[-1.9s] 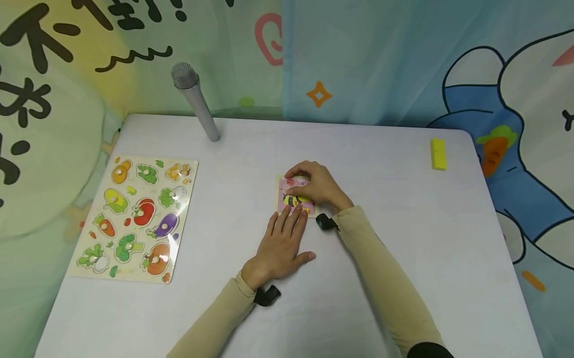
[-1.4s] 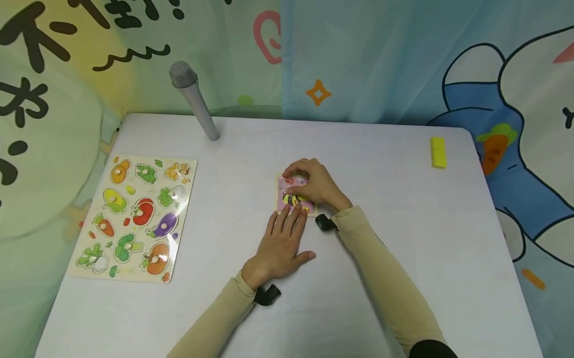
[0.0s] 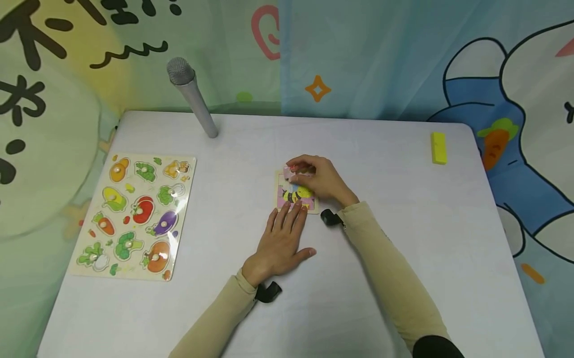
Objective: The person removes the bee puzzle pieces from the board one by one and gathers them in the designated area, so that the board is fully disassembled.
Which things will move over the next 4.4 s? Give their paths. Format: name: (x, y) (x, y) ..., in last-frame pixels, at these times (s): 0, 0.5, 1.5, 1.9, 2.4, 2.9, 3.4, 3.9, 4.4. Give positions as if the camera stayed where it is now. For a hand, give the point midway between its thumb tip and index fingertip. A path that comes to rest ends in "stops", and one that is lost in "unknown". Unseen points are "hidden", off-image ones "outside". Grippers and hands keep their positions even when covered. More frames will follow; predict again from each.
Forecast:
pink corner puzzle piece with red mark: (289, 173) (316, 165) (336, 171) stops
right hand: (297, 172) (323, 164) (344, 169) (343, 174) stops

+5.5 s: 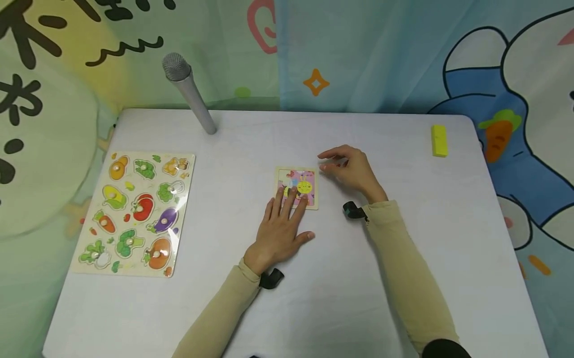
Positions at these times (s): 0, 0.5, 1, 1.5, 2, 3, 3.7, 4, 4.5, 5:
pink edge puzzle piece with heart: (296, 174) (296, 174) (296, 174) (296, 174) (296, 174) (297, 173) (296, 173) (296, 173) (302, 166) (330, 161)
right hand: (327, 162) (309, 172) (307, 175) (306, 176) (304, 176) (306, 175) (303, 176) (303, 175) (309, 168) (338, 161)

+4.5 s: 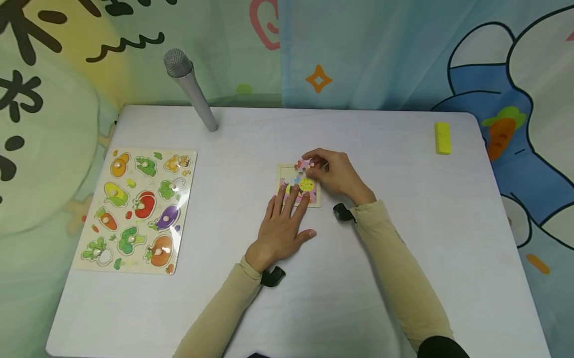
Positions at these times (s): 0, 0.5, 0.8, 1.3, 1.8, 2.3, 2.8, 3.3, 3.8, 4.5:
pink edge puzzle piece with heart: (304, 164) (333, 159) (349, 157) (359, 162) (356, 166) (355, 166) (354, 167) (354, 167) (354, 166) hidden
right hand: (311, 166) (340, 159) (356, 157) (366, 162) (364, 166) (362, 167) (362, 168) (362, 167) (362, 167) (334, 166)

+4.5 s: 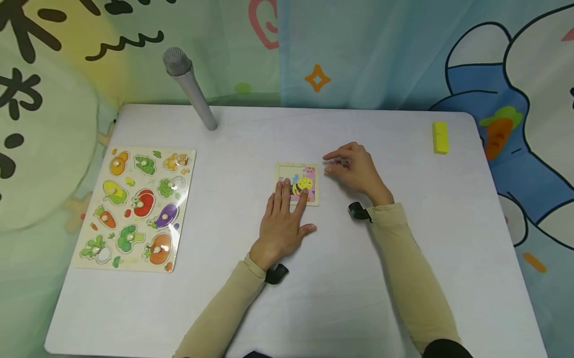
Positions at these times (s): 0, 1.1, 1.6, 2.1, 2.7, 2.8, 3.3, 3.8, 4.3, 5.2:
right hand: (332, 165) (319, 173) stops

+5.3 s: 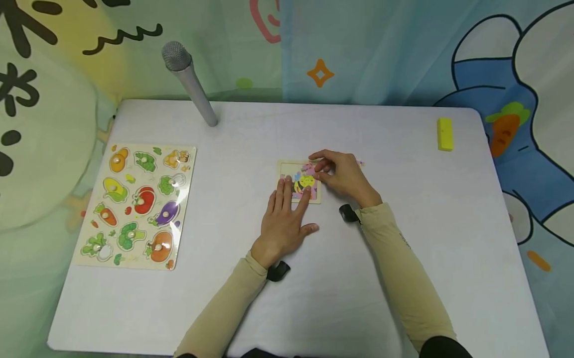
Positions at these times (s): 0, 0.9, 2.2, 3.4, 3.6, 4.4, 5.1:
pink corner puzzle piece with yellow tab: (309, 168) (311, 166) (380, 159) (375, 164) stops
right hand: (319, 168) (319, 166) (387, 158) (383, 166) stops

